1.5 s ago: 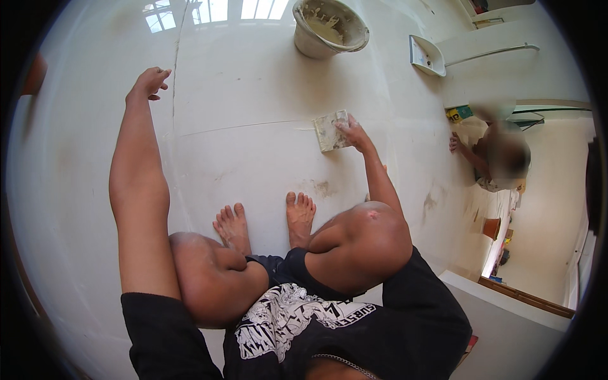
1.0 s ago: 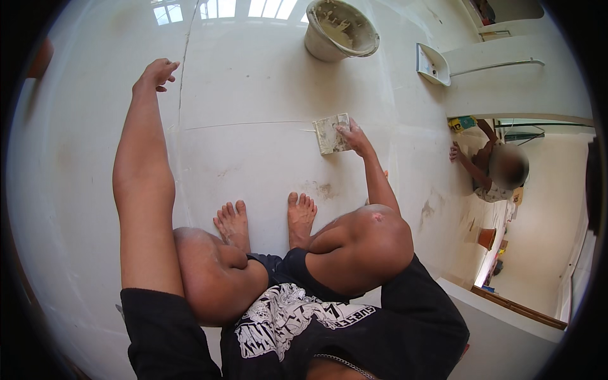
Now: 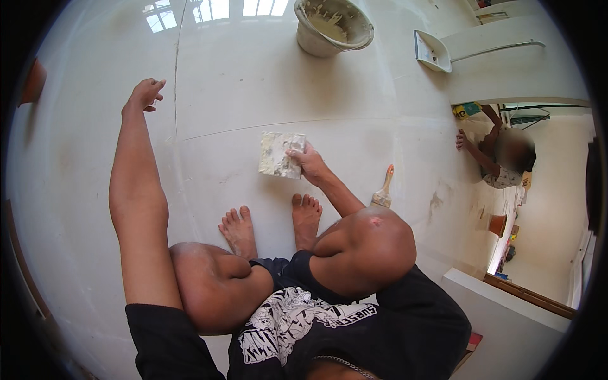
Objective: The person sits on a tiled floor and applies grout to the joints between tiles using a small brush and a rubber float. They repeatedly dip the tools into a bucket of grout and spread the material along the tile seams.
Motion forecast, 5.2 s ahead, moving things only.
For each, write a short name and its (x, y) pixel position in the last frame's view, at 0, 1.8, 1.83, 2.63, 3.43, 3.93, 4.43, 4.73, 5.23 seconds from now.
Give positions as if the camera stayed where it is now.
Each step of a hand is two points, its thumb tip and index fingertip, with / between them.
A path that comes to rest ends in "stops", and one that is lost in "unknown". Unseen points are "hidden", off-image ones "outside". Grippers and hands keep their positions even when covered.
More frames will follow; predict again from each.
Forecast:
square grout-smeared rubber float: (282, 155) (316, 136) (319, 137) (330, 138) (381, 126) (365, 122) (351, 113) (339, 111) (337, 110)
right hand: (290, 149)/(291, 140) (321, 148)/(309, 136) (320, 149)/(308, 137) (332, 149)/(321, 137) (386, 119)/(388, 115) (368, 114)/(371, 110) (354, 106)/(359, 101) (340, 103)/(346, 98) (338, 103)/(345, 97)

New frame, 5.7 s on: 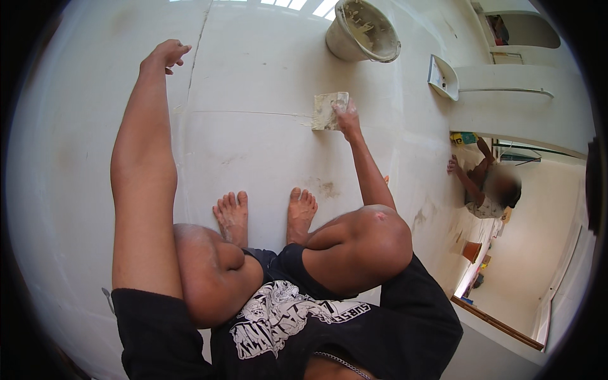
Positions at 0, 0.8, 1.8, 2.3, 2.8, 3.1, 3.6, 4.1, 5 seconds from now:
square grout-smeared rubber float: (331, 111) (308, 104) (291, 128) (289, 131) (288, 123) (296, 117) (280, 127) (272, 125) (266, 112)
left hand: (187, 46)/(179, 51) (192, 45)/(185, 50) (193, 44)/(183, 48) (196, 43)/(187, 47) (194, 43)/(185, 48) (192, 42)/(184, 48) (196, 42)/(187, 49) (195, 42)/(186, 48) (161, 56)/(153, 63)
right hand: (333, 104)/(340, 99) (314, 97)/(318, 94) (290, 142)/(279, 128) (289, 141)/(276, 129) (287, 136)/(276, 123) (295, 129)/(284, 116) (282, 140)/(270, 126) (275, 138)/(260, 123) (272, 123)/(256, 115)

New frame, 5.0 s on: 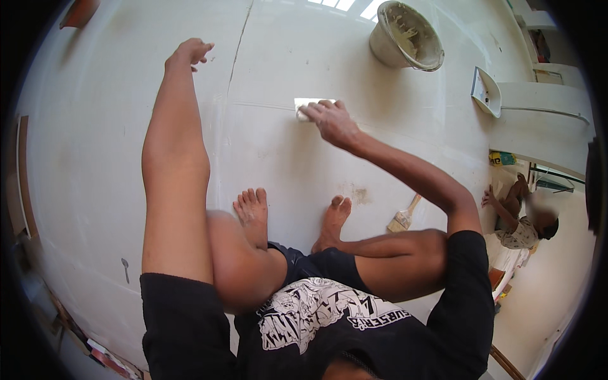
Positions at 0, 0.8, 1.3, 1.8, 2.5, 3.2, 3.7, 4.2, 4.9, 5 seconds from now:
square grout-smeared rubber float: (314, 109) (302, 120) (289, 114) (280, 113) (267, 112) (275, 114) (307, 116) (319, 115) (340, 123) (342, 125)
left hand: (211, 45)/(202, 50) (243, 36)/(237, 40) (244, 45)/(235, 50) (250, 44)/(239, 51) (253, 44)/(243, 45) (257, 42)/(245, 43) (255, 43)/(244, 49) stops
right hand: (320, 121)/(304, 111) (300, 131)/(289, 117) (285, 122)/(276, 111) (273, 122)/(265, 110) (260, 120)/(256, 110) (269, 124)/(261, 112) (303, 128)/(293, 114) (319, 129)/(307, 116) (344, 136)/(330, 120) (343, 136)/(331, 120)

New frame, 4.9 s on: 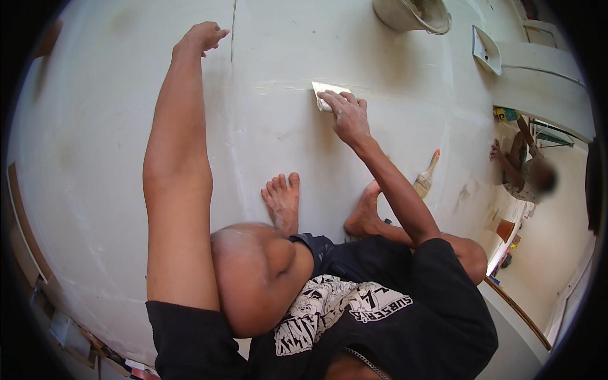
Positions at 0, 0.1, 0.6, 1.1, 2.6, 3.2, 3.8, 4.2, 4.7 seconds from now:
square grout-smeared rubber float: (333, 97) (335, 100) (299, 97) (279, 102) (419, 115) (395, 95) (365, 91) (321, 82) (279, 80)
left hand: (224, 31)/(216, 37) (225, 31)/(217, 37) (226, 31)/(216, 34) (227, 30)/(217, 36) (212, 34)/(208, 37) (219, 22)/(215, 24) (217, 25)/(211, 27) (216, 24)/(210, 25) (209, 26)/(202, 28)
right hand: (339, 110)/(321, 95) (338, 111)/(322, 96) (296, 108)/(282, 96) (274, 112)/(263, 101) (426, 110)/(427, 105) (400, 89)/(401, 84) (371, 85)/(372, 81) (326, 75)/(335, 68) (284, 73)/(297, 65)

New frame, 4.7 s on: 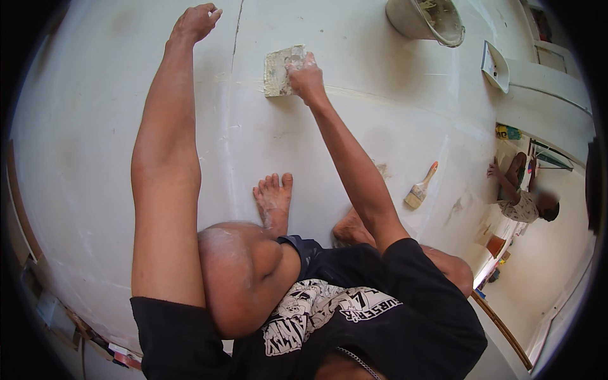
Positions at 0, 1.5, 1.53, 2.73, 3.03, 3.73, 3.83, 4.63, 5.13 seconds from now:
square grout-smeared rubber float: (285, 71) (281, 88) (283, 87) (331, 97) (332, 111) (348, 107) (350, 113) (368, 113) (380, 117)
left hand: (220, 10)/(212, 12) (231, 10)/(222, 11) (233, 9)/(224, 10) (239, 9)/(230, 10) (237, 11)/(229, 13) (236, 11)/(227, 13) (234, 13)/(226, 15) (234, 13)/(227, 16) (229, 13)/(222, 17)
right hand: (291, 64)/(305, 58) (280, 105)/(270, 92) (281, 105)/(271, 92) (333, 115)/(319, 100) (337, 125)/(322, 110) (352, 122)/(338, 108) (356, 127)/(341, 114) (370, 126)/(358, 112) (383, 129)/(373, 114)

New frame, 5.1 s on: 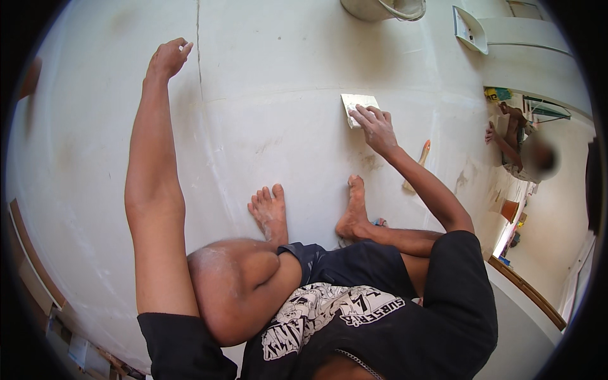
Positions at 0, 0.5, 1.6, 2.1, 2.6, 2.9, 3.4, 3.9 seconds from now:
square grout-smeared rubber float: (361, 110) (372, 107) (397, 93) (378, 86) (360, 79) (346, 76) (317, 76) (291, 77)
right hand: (367, 121)/(353, 109) (379, 116)/(367, 103) (401, 90)/(405, 82) (383, 81)/(388, 74) (363, 74)/(368, 67) (350, 72)/(356, 63) (320, 71)/(328, 61) (295, 71)/(305, 59)

